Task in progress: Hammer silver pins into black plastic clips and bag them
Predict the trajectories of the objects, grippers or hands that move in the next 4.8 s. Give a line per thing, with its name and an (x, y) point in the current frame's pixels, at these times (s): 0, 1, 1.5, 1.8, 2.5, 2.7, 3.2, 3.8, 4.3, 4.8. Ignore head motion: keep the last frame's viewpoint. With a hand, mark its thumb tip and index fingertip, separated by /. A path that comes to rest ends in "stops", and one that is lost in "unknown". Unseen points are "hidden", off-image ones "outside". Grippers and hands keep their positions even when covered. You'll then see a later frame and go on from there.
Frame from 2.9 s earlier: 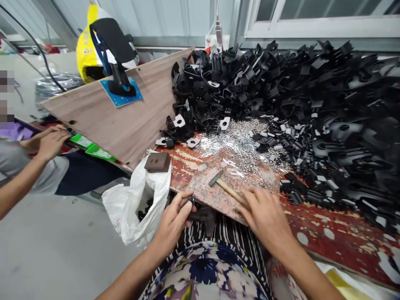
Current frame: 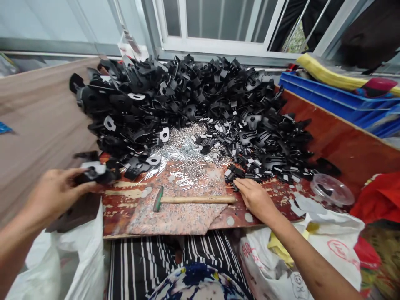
black plastic clip: (95, 172) (182, 216) (180, 218) (180, 216) (180, 218) (174, 215) (164, 213) (159, 214) (150, 216) (147, 214)
small black plastic latch: (236, 183) (186, 223) (182, 226) (178, 225) (170, 224) (167, 224) (162, 224) (157, 224) hidden hidden
silver pin: hidden hidden hidden hidden hidden hidden hidden hidden (156, 227) (147, 228)
left hand: (96, 177)/(93, 176) (184, 222)/(189, 225) (184, 224)/(183, 235) (178, 226)/(179, 231) (187, 232)/(182, 244) (174, 223)/(163, 236) (162, 218)/(159, 232) (157, 221)/(154, 232) (152, 213)/(159, 220) (152, 216)/(152, 225)
right hand: (244, 190)/(234, 182) (193, 213)/(179, 209) (191, 228)/(177, 221) (209, 178)/(207, 179) (200, 201)/(199, 206) (209, 172)/(210, 175) (208, 169)/(212, 171) (211, 168)/(210, 171) (168, 222)/(159, 223) (146, 239)/(148, 245)

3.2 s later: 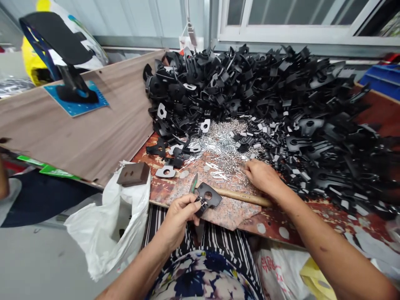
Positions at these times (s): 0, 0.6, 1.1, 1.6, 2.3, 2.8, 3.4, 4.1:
wooden-handled hammer with green head: (230, 193) (230, 193) (230, 193) (230, 193) (230, 193) (224, 193) (220, 205) (213, 202)
black plastic clip: (207, 198) (204, 198) (201, 196) (199, 193) (183, 229) (181, 222) (182, 222) (181, 217)
silver pin: hidden hidden (200, 208) (192, 206) (176, 222) hidden hidden hidden
left hand: (203, 202)/(197, 213) (199, 203)/(195, 212) (196, 195)/(199, 202) (196, 197)/(193, 205) (173, 233)/(174, 215) (174, 203)/(185, 208) (169, 203)/(182, 206) (170, 200)/(172, 211)
right hand: (245, 169)/(248, 172) (249, 169)/(246, 171) (211, 208)/(204, 206) (192, 216)/(191, 221) (208, 214)/(207, 209) (237, 205)/(229, 190) (233, 216)/(223, 199) (230, 213)/(219, 196)

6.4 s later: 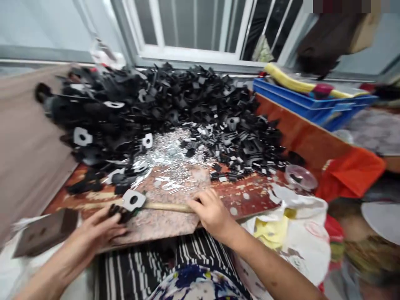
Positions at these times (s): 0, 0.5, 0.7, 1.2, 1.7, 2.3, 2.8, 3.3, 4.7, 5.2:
black plastic clip: (129, 204) (164, 217) (171, 216) (164, 224) (154, 227) (154, 210) (153, 223) (144, 223) hidden hidden
small black plastic latch: hidden (182, 206) (173, 221) (164, 231) (151, 238) hidden hidden (134, 236) hidden hidden
left hand: (119, 208)/(123, 209) (159, 229)/(163, 234) (172, 223)/(178, 224) (164, 226)/(170, 230) (151, 236)/(154, 245) (166, 228)/(162, 236) (158, 237)/(152, 251) (131, 230)/(137, 237) unknown
right hand: (195, 206)/(188, 203) (191, 204)/(181, 204) (182, 212)/(172, 214) (174, 232)/(162, 223) (185, 180)/(184, 184) (176, 225)/(173, 213) (186, 204)/(182, 206) (189, 184)/(185, 188) unknown

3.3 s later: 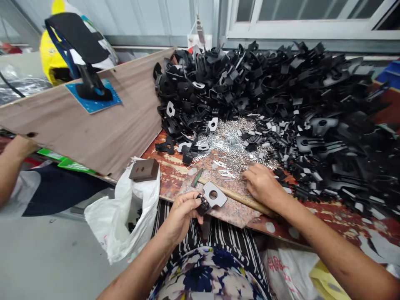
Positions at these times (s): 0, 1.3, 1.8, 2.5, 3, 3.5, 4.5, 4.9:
wooden-handled hammer with green head: (232, 195) hidden hidden (234, 201) (234, 209) (228, 191) (237, 194) (237, 194)
black plastic clip: (212, 198) hidden hidden (192, 218) (194, 221) (172, 228) hidden hidden
black plastic clip: hidden hidden hidden hidden hidden hidden (210, 203) (227, 214)

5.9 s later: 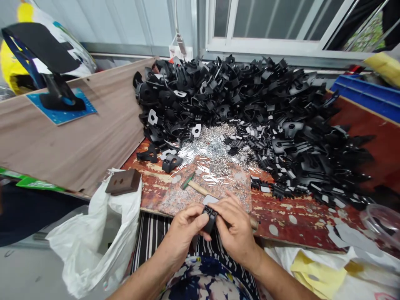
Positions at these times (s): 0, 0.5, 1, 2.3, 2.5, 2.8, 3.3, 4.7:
black plastic clip: (210, 212) (192, 207) (191, 207) (198, 208) (201, 210) (196, 208) (194, 208) (187, 211)
small black plastic latch: (210, 219) (189, 213) (187, 213) hidden hidden (188, 217) (186, 217) hidden
silver pin: hidden hidden hidden hidden hidden hidden (225, 181) (185, 218)
left hand: (210, 215)/(212, 221) (189, 211)/(188, 219) (187, 213)/(188, 216) (200, 216)/(190, 227) (198, 214)/(191, 226) (191, 210)/(187, 221) (186, 212)/(184, 220) (181, 214)/(187, 216)
right hand: (216, 215)/(205, 206) (227, 173)/(218, 169) (242, 169)/(237, 169) (229, 191)/(224, 193) (228, 188)/(227, 193) (233, 185)/(224, 184) (231, 187)/(228, 191) (193, 217)/(187, 224)

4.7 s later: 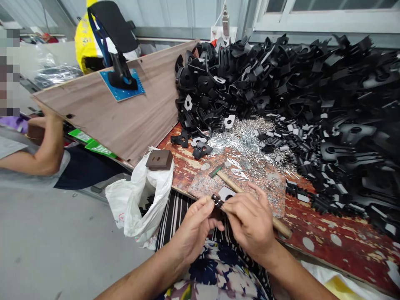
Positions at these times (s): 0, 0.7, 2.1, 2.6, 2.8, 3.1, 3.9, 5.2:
wooden-handled hammer with green head: (247, 197) (242, 194) hidden (267, 211) stops
black plastic clip: (223, 200) hidden (150, 197) hidden hidden hidden hidden hidden
black plastic clip: (202, 151) (202, 151) (197, 151) (203, 187) (202, 185) (206, 187) (254, 207) (250, 204)
small black plastic latch: hidden hidden hidden hidden hidden (314, 187) (263, 218) (259, 215)
right hand: (229, 208)/(222, 213) (246, 199)/(251, 201) (199, 149)/(199, 148) (270, 188)/(258, 181) (304, 189)/(290, 174) (319, 189)/(303, 182) (269, 210)/(265, 207) (271, 209)/(267, 210)

